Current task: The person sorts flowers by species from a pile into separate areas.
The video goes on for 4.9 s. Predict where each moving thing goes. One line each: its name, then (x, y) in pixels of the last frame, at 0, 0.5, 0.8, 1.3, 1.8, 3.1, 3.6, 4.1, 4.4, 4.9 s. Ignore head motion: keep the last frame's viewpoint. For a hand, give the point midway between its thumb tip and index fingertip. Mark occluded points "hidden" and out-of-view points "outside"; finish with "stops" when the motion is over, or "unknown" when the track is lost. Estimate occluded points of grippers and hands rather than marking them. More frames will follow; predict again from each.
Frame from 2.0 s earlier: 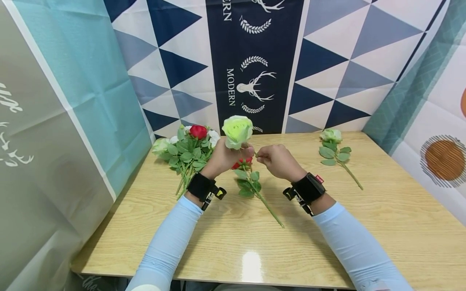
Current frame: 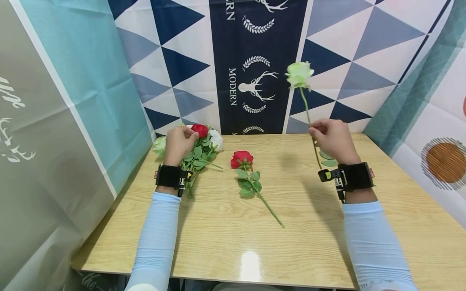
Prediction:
pale green rose with bare stem: (307, 109) (344, 114) (351, 125) (351, 143) (351, 154) hidden (357, 147) stops
pale green rose with leaves: (161, 147) (161, 147) (161, 147) (161, 147) (161, 147) (161, 147) (161, 147) (180, 149) (179, 148) (182, 132)
left hand: (204, 134) (202, 149) (201, 153) (198, 159) (200, 163) (198, 165) (200, 161) (212, 162) (211, 160) (211, 151)
right hand: (317, 129) (349, 130) (356, 139) (359, 157) (360, 169) unknown

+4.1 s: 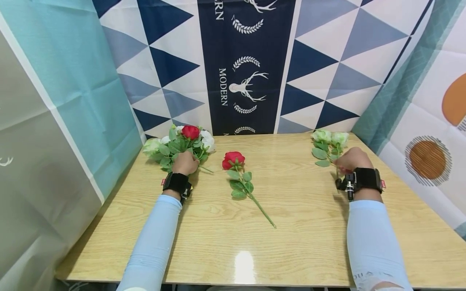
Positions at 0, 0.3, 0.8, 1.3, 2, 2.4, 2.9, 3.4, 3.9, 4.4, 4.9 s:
pale green rose with leaves: (170, 154) (169, 153) (172, 136) (187, 119) (233, 125) (256, 134) (260, 136) (261, 134) (258, 142) (262, 132) (258, 130)
left hand: (204, 163) (202, 161) (202, 153) (213, 142) (252, 156) (268, 168) (271, 172) (268, 167) (266, 164) (269, 166) (269, 162)
right hand: (343, 167) (343, 166) (345, 160) (338, 141) (300, 137) (272, 140) (266, 146) (267, 145) (265, 154) (267, 145) (266, 147)

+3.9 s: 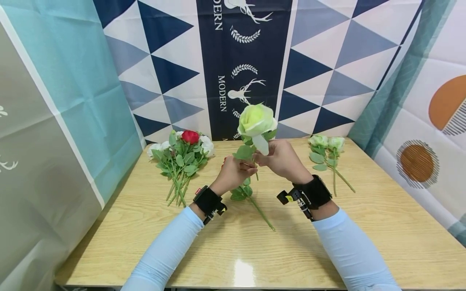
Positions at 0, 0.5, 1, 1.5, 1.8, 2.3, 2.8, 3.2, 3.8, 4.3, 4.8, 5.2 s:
pale green rose with leaves: (256, 144) (259, 135) (255, 133) (252, 131) (252, 129) (262, 116) (284, 109) (302, 112) (323, 129) (331, 144) (329, 152) (328, 153)
left hand: (264, 167) (268, 169) (267, 165) (264, 161) (265, 160) (248, 147) (214, 134) (197, 133) (182, 148) (185, 159) (185, 166) (183, 172)
right hand: (263, 158) (265, 149) (264, 151) (260, 157) (263, 155) (274, 143) (296, 134) (312, 134) (333, 143) (341, 156) (344, 166) (346, 169)

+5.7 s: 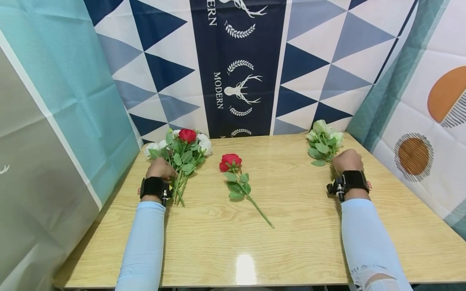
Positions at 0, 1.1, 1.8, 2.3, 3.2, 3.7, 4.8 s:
red rose: (181, 156) (175, 149) (183, 133) (199, 125) (234, 131) (249, 135) (249, 146)
left hand: (182, 175) (171, 166) (192, 152) (210, 149) (242, 159) (257, 165) (258, 163)
right hand: (344, 164) (347, 145) (332, 129) (306, 130) (271, 139) (260, 146) (254, 156)

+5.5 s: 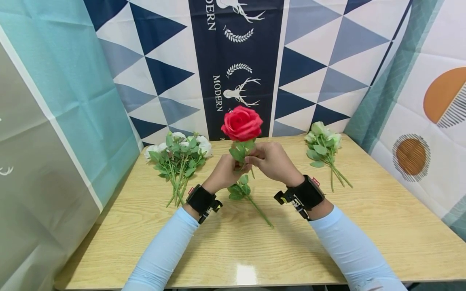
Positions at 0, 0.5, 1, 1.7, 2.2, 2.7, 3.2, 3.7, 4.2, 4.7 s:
red rose: (245, 148) (242, 145) (242, 156) (239, 179) (235, 189) stops
white rose: (191, 158) (191, 158) (191, 158) (191, 158) (191, 158) (191, 158) (191, 158) (193, 157) (187, 149) (185, 142)
left hand: (258, 165) (246, 163) (209, 151) (191, 167) (193, 176) (195, 176) (194, 176) (189, 173) (186, 169) (185, 159)
right hand: (253, 160) (254, 160) (257, 169) (263, 183) (260, 191) (250, 198) (248, 196) (251, 192) (250, 189) (250, 186)

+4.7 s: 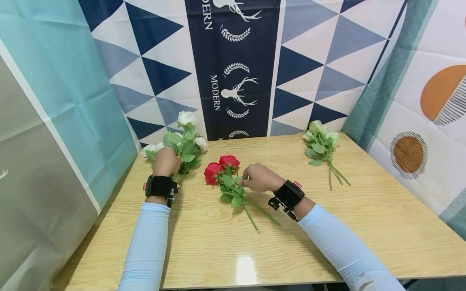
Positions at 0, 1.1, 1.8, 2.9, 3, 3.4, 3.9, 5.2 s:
white rose: (182, 143) (230, 132) (245, 134) (240, 148) (242, 145) (243, 135) (247, 134) (272, 151)
left hand: (183, 160) (238, 155) (252, 160) (248, 158) (249, 159) (250, 158) (251, 156) (184, 172)
right hand: (249, 186) (246, 151) (251, 146) (249, 154) (248, 153) (248, 152) (253, 148) (280, 157)

